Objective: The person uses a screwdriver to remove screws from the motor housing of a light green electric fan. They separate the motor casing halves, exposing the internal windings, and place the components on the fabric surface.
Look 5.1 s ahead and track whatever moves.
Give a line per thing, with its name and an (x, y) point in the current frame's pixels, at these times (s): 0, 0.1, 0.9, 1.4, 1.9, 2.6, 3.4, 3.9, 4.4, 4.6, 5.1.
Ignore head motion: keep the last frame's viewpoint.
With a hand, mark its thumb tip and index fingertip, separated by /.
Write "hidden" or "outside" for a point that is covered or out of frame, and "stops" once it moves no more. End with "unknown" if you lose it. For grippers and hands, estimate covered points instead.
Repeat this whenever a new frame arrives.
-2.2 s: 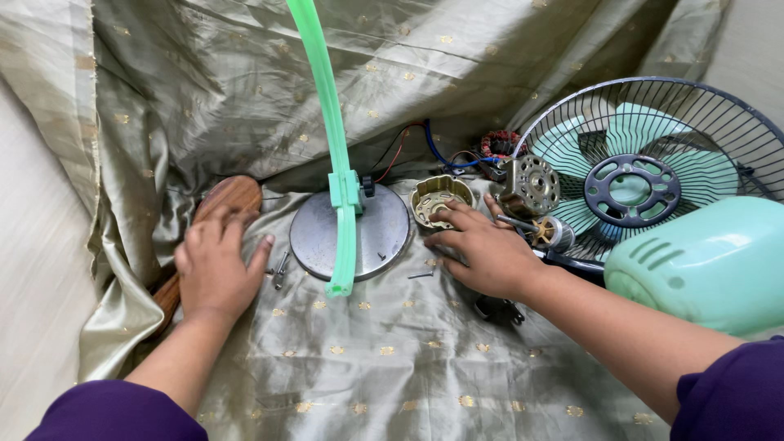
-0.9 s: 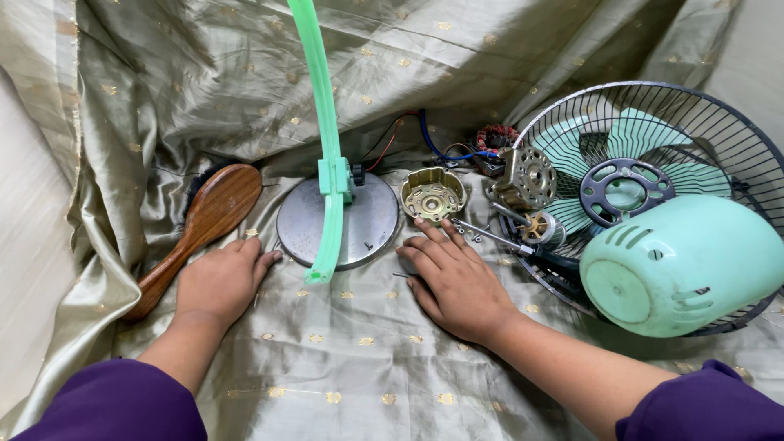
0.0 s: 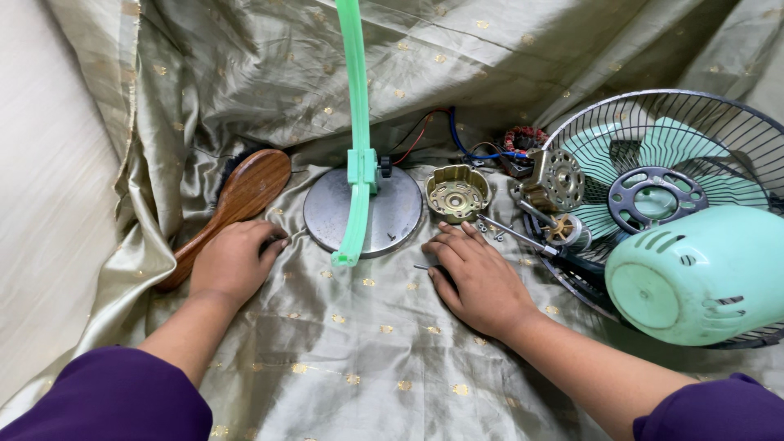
long metal screws: (294, 235) (294, 235) (284, 250) (287, 248) (287, 253) hidden hidden (275, 281) (275, 281) hidden hidden
left hand: (283, 242)/(279, 235) (283, 241)/(279, 234) (281, 254)/(286, 243) (275, 251)/(290, 248) (276, 259)/(294, 247) (281, 272)/(304, 259) (320, 194)/(320, 179) (403, 229)/(401, 217) (370, 219)/(373, 210) (295, 205)/(320, 200) (301, 242)/(260, 236)
right hand: (432, 272)/(428, 247) (432, 272)/(430, 247) (429, 270)/(428, 251) (426, 272)/(426, 252) (428, 271)/(427, 253) (427, 270)/(427, 252) (426, 241)/(422, 231) (422, 214)/(407, 219) (442, 255)/(444, 233) (438, 260)/(438, 229) (439, 267)/(433, 253)

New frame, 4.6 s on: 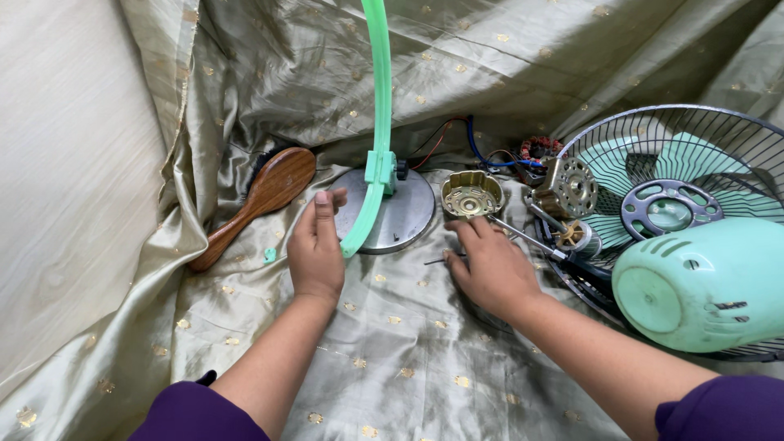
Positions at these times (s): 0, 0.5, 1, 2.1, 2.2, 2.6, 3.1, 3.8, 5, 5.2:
small green plastic block: (270, 255) (270, 255) (270, 255) (308, 253) (312, 252) (320, 252) hidden hidden (426, 250) (433, 254)
long metal screws: hidden hidden hidden hidden (322, 249) (321, 247) (320, 243) (318, 246) (441, 236) (448, 239)
left hand: (320, 193)/(343, 193) (322, 232)/(285, 225) (340, 252)/(324, 225) (324, 260)/(331, 243) (326, 262)/(324, 244) (327, 260)/(327, 243) (315, 242)/(324, 226) (314, 252)/(314, 245) (451, 245)/(448, 231) (462, 247)/(465, 242)
right hand: (449, 256)/(451, 228) (450, 263)/(445, 250) (448, 260)/(444, 249) (450, 261)/(445, 249) (450, 262)/(445, 250) (452, 261)/(446, 249) (451, 260)/(445, 250) (451, 260)/(445, 250) (461, 257)/(458, 242) (463, 259)/(461, 237)

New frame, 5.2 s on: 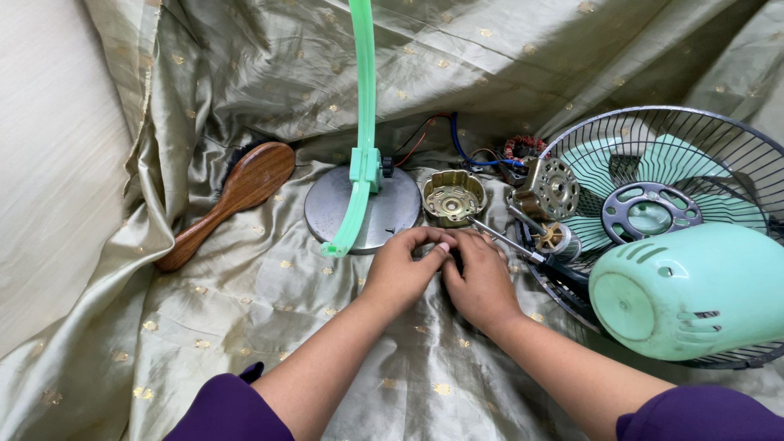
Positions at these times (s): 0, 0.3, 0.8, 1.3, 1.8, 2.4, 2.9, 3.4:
small green plastic block: (417, 253) (428, 260) (439, 259) (451, 258) (465, 256) (481, 253) stops
long metal screws: (436, 242) (447, 248) (469, 259) (493, 271) (493, 271) (493, 271) hidden hidden
left hand: (447, 246)/(450, 241) (412, 264)/(414, 242) (394, 269)/(393, 239) (381, 246)/(380, 232) (386, 245)/(379, 230) (385, 241)/(373, 243) (386, 242)/(374, 237) (392, 244)/(377, 231)
right hand: (448, 258)/(446, 235) (443, 260)/(434, 249) (414, 269)/(414, 248) (391, 295)/(382, 262) (450, 260)/(447, 254) (392, 274)/(384, 236) (424, 281)/(424, 243) (401, 294)/(402, 243)

